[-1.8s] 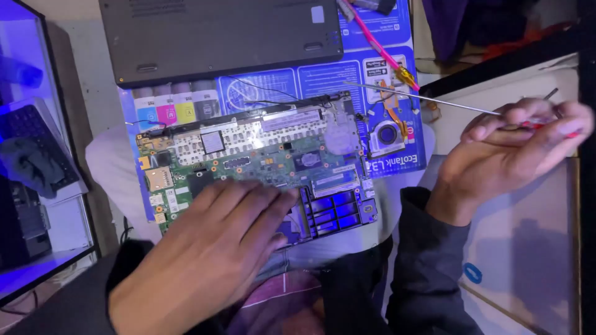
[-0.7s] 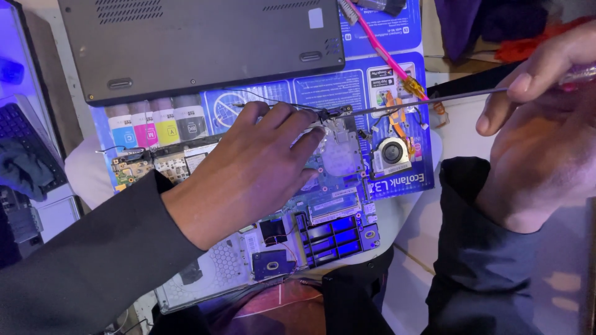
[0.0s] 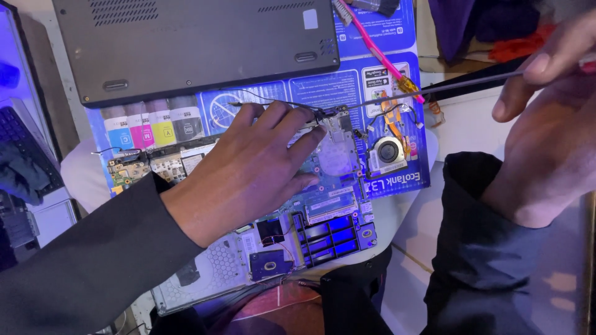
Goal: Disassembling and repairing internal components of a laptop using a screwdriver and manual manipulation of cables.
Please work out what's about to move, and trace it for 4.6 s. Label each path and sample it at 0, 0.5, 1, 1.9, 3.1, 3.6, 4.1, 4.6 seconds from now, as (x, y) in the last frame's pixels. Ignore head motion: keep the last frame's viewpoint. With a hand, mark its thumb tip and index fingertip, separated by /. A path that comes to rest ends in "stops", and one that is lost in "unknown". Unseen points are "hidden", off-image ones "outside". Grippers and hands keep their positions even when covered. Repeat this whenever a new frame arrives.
long red-handled screwdriver: (470, 83) (466, 80) (456, 80) (443, 85) (445, 61) (421, 95) (429, 91) (434, 84)
left hand: (312, 182)/(317, 132) (310, 182)/(318, 130) (311, 182)/(319, 129) (312, 184)/(315, 117) (312, 169)/(318, 118) (353, 115)/(373, 122) (379, 114)/(366, 110) (385, 119)/(377, 114)
right hand: outside/(544, 70) outside/(515, 55) (584, 36)/(496, 59) (562, 38)/(491, 67) (521, 107)/(480, 62) unknown

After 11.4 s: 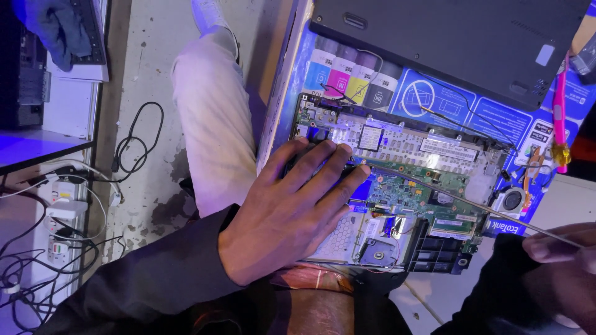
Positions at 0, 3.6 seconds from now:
left hand: (349, 205)/(365, 166) (339, 192)/(353, 162)

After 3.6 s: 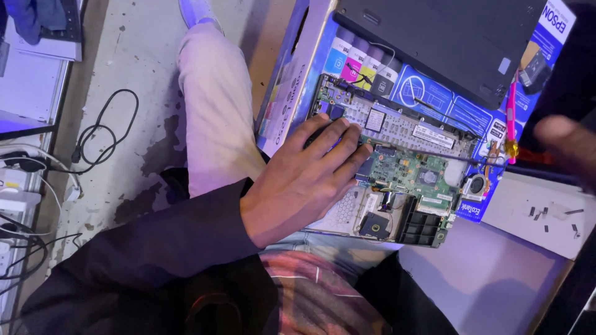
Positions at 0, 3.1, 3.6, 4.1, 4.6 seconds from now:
long red-handled screwdriver: hidden (501, 246) (503, 268) (486, 253) (480, 235)
left hand: (345, 168)/(360, 140) (405, 228)/(407, 207) (467, 260)/(483, 250) (468, 228)/(462, 227) (432, 184)/(432, 183)

